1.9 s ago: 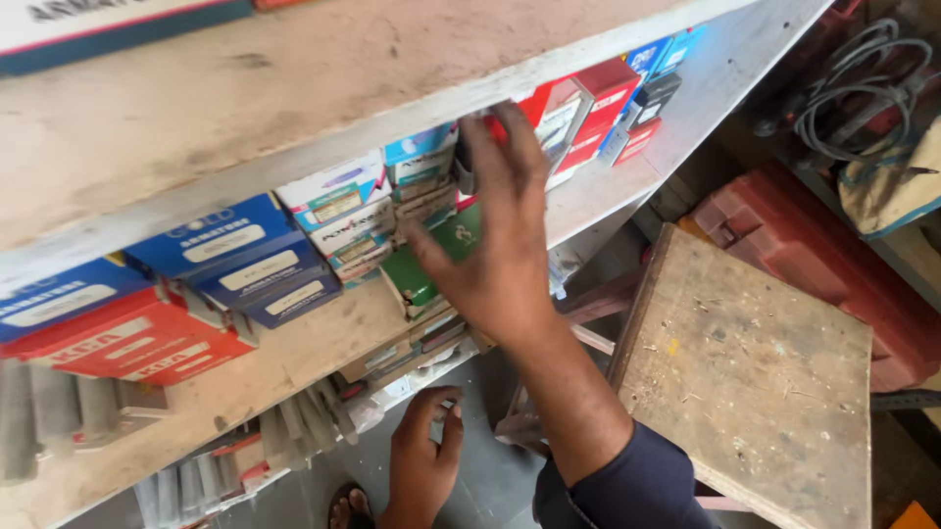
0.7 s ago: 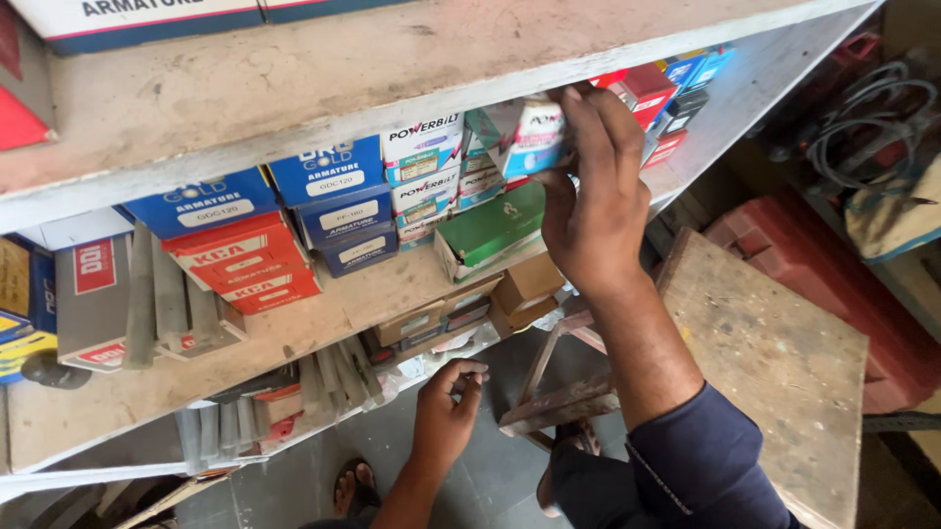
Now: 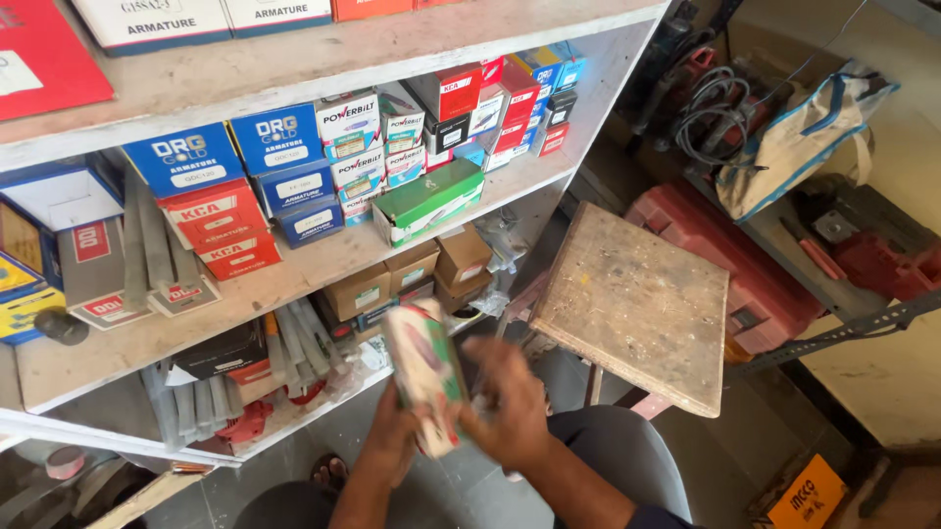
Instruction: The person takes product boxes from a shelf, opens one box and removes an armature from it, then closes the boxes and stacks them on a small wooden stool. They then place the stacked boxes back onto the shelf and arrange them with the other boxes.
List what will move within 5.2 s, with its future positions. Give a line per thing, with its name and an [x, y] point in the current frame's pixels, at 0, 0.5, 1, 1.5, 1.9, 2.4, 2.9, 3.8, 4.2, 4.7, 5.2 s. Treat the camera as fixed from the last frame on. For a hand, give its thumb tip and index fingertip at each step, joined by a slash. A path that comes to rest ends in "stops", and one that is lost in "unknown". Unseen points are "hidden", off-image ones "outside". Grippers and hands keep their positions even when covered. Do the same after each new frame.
white and green Powerbilt box with blue end: [425, 376] [455, 350] [431, 353] [433, 360] [434, 362] [448, 342] [436, 373] stops
metal armature with pale fan: hidden hidden hidden hidden [443, 351] [461, 336] [445, 340] [413, 348] [413, 353] [444, 369] [449, 370]
left hand: [430, 403]/[426, 356] [442, 358]/[422, 318] [425, 380]/[412, 339] [441, 389]/[398, 327] [412, 379]/[406, 344] [406, 358]/[388, 323] [429, 371]/[426, 340] [389, 355]/[380, 348] [388, 352]/[376, 346] [428, 366]/[426, 355] [382, 357]/[356, 315]
right hand: [454, 404]/[473, 346] [455, 339]/[443, 337] [429, 362]/[437, 344] [433, 375]/[443, 344] [451, 350]/[457, 323] [480, 341]/[466, 309] [444, 371]/[451, 334] [465, 344]/[460, 334] [478, 335]/[462, 334] [473, 339]/[462, 335] [468, 337]/[447, 342]

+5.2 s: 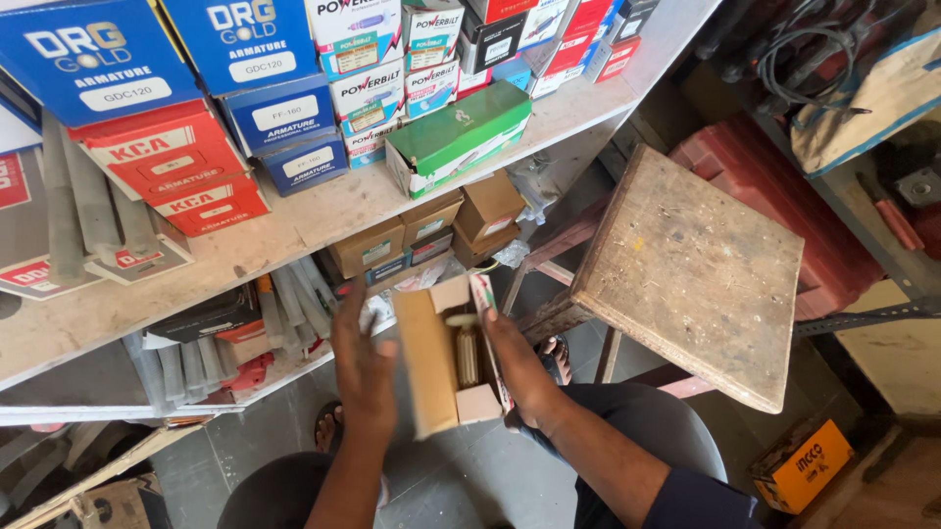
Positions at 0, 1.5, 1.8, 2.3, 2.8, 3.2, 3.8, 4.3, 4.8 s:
white and green Powerbilt box with blue end: [453, 354] [482, 338] [482, 332] [525, 299] [706, 259] stops
long green box: [457, 138] [457, 138] [457, 138] [457, 138] [457, 138] [457, 138] [331, 202] [275, 216] [275, 216]
left hand: [387, 346]/[354, 288] [468, 361]/[449, 301] [470, 365]/[453, 307] [494, 405]/[429, 297] [461, 359]/[469, 329] [453, 344]/[456, 323] [435, 345]/[440, 331] [438, 357]/[443, 340] [444, 361]/[450, 346]
right hand: [492, 314]/[464, 313] [487, 325]/[477, 307] [475, 332]/[477, 308] [561, 299]/[547, 278] [710, 270]/[726, 240] [482, 219]/[507, 147] [376, 219]/[386, 160] [388, 175]/[438, 121] [393, 121]/[451, 71]

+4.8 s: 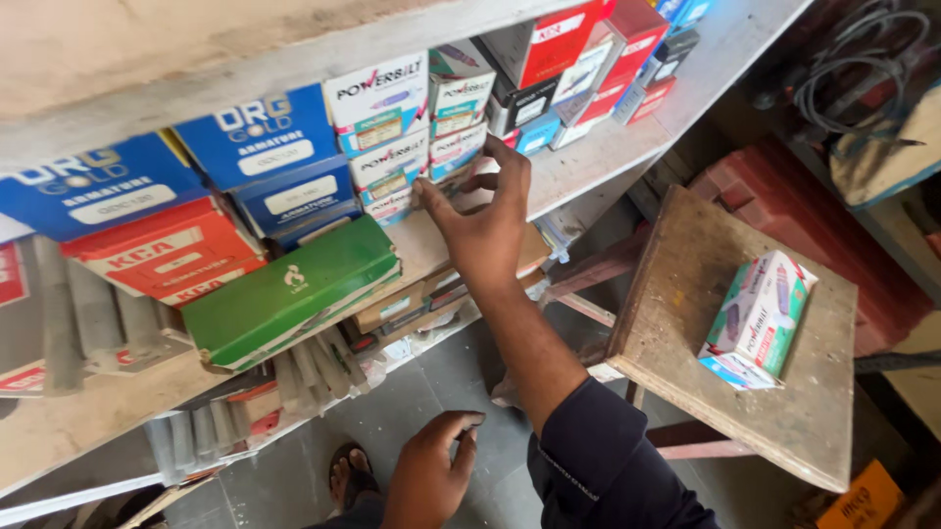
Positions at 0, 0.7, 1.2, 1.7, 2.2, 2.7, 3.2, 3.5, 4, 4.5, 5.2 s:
slim white and green Powerbilt box: [457, 148] [463, 160] [492, 181] [504, 400] [539, 427] [543, 443] [524, 345] [575, 331] [582, 340] [573, 344] [701, 282]
cream and green Powerbilt box: [460, 91] [462, 101] [484, 121] [536, 351] [482, 456] [485, 479] [436, 411] [448, 410] [441, 421] [442, 423] [429, 422]
left hand: [471, 435]/[476, 417] [457, 445]/[470, 423] [458, 433]/[475, 416] [497, 464]/[489, 378] [514, 470]/[479, 403] [512, 477]/[472, 421] [459, 432]/[439, 384] [404, 406]/[437, 374] [389, 400]/[460, 384] [386, 401]/[459, 382] [366, 404]/[448, 378]
right hand: [417, 188]/[482, 135] [438, 192]/[492, 157] [449, 192]/[560, 129] [563, 429]/[596, 350] [535, 456]/[513, 390] [522, 464]/[506, 393] [535, 419]/[547, 342] [594, 366]/[562, 332] [614, 352]/[566, 339] [602, 339]/[555, 342] [691, 324]/[768, 297]

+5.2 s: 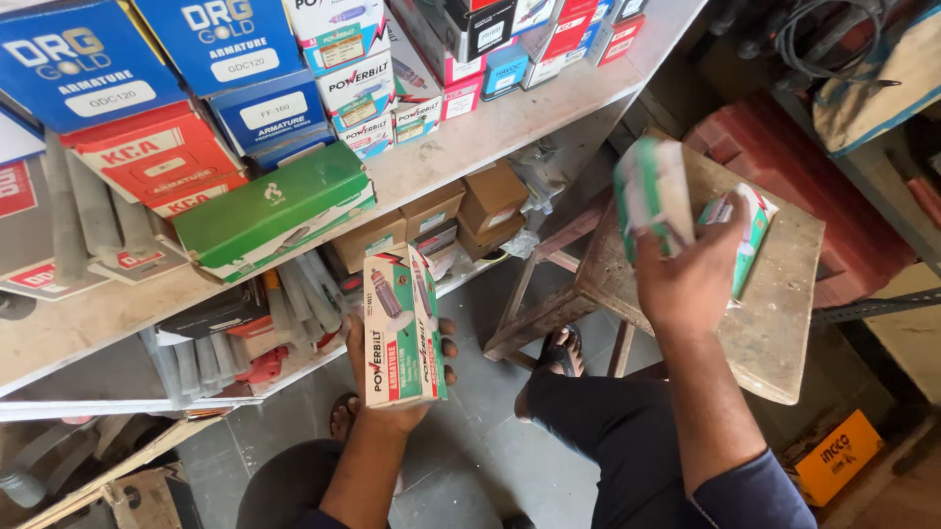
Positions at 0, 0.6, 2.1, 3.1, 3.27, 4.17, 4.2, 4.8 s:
slim white and green Powerbilt box: [654, 198] [656, 223] stops
cream and green Powerbilt box: [401, 326] [445, 324] [430, 332] [454, 319] [453, 318] [450, 322] [449, 323] [500, 310]
left hand: [347, 314]/[422, 294] [473, 351]/[435, 304] [389, 312]/[421, 295] [450, 327]/[435, 298] [457, 337]/[420, 293] [438, 346]/[424, 304] [437, 347]/[425, 305] [421, 340]/[427, 291]
right hand: [645, 239]/[716, 210] [493, 347]/[498, 270] [478, 331]/[463, 308] [475, 363]/[480, 288] [472, 366]/[473, 285] [465, 372]/[467, 284] [464, 370]/[468, 283] [513, 318]/[489, 262]

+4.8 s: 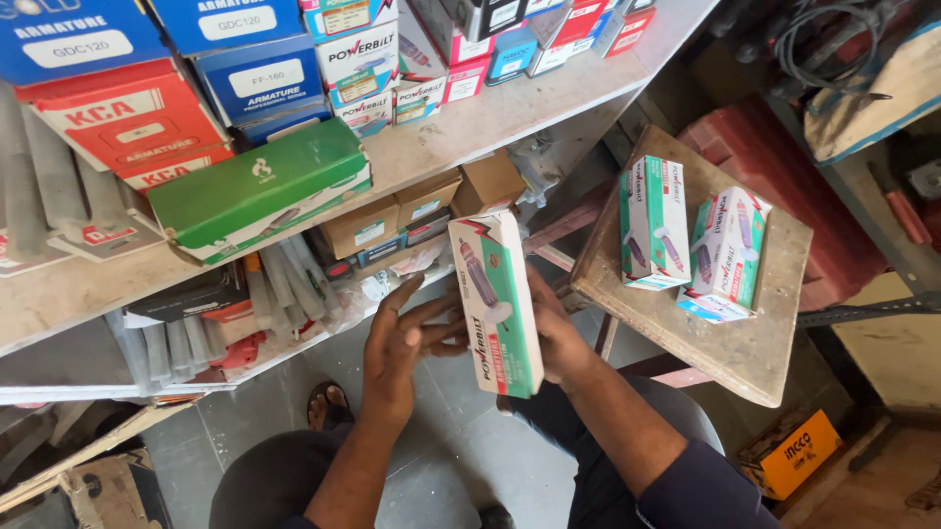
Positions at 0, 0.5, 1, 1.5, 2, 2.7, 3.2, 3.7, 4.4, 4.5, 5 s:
cream and green Powerbilt box: [496, 304] [475, 273] [466, 287] [451, 311] [440, 321] [449, 326] [447, 322] [446, 323] [453, 331] [450, 331] [449, 338]
metal armature with pale fan: hidden [487, 267] [482, 283] [466, 304] [454, 323] [462, 326] [467, 322] [462, 325] [466, 327] [465, 327] [455, 337]
left hand: [413, 333]/[419, 281] [472, 352]/[462, 304] [473, 363]/[462, 354] [482, 381]/[452, 297] [484, 379]/[424, 287] [498, 400]/[424, 287] [497, 398]/[447, 300] [493, 404]/[432, 284] [497, 394]/[433, 289] [464, 339]/[426, 282] [431, 336]/[430, 309]
right hand: [511, 314]/[486, 255] [493, 302]/[512, 234] [499, 309]/[498, 238] [479, 333]/[490, 255] [465, 338]/[462, 275] [474, 331]/[469, 275] [477, 331]/[480, 266] [475, 344]/[473, 270] [484, 337]/[470, 275] [486, 335]/[469, 276] [474, 336]/[464, 271]

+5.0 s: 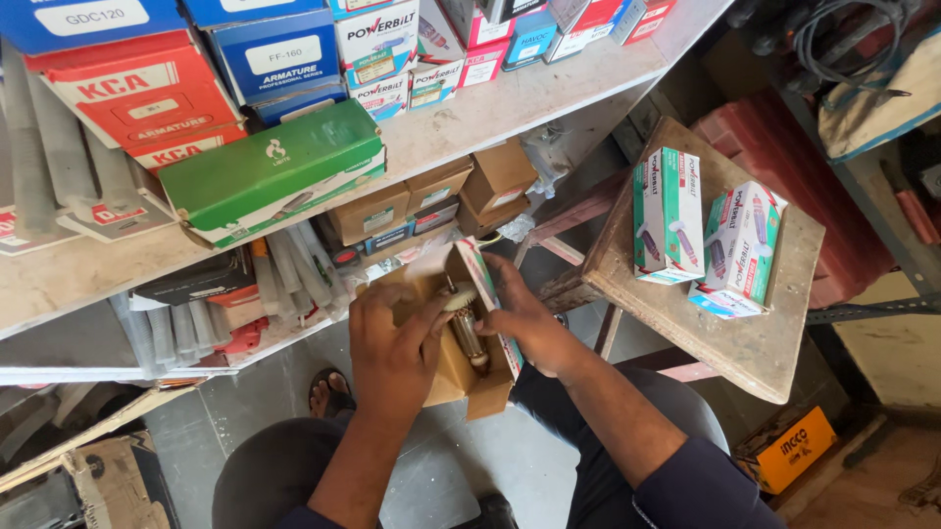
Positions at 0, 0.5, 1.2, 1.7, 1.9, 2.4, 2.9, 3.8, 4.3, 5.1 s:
cream and green Powerbilt box: [459, 326] [471, 312] [477, 295] [478, 295] [475, 295] [465, 309] [464, 333] [484, 343] [475, 345] [472, 342]
metal armature with pale fan: [466, 325] [386, 310] [412, 332] [413, 333] [418, 328] [416, 327] [418, 325] [418, 330] [392, 336] [399, 337]
left hand: [442, 324]/[441, 296] [354, 289]/[373, 266] [388, 311]/[442, 283] [389, 309]/[437, 277] [394, 307]/[435, 279] [393, 310]/[432, 281] [393, 308]/[412, 270] [389, 312]/[420, 267] [366, 331]/[429, 268] [372, 330]/[434, 271]
right hand: [484, 325]/[474, 259] [494, 307]/[507, 248] [496, 297]/[518, 235] [497, 299]/[521, 236] [491, 303]/[523, 239] [481, 317]/[502, 253] [489, 344]/[481, 268] [471, 350]/[488, 259] stops

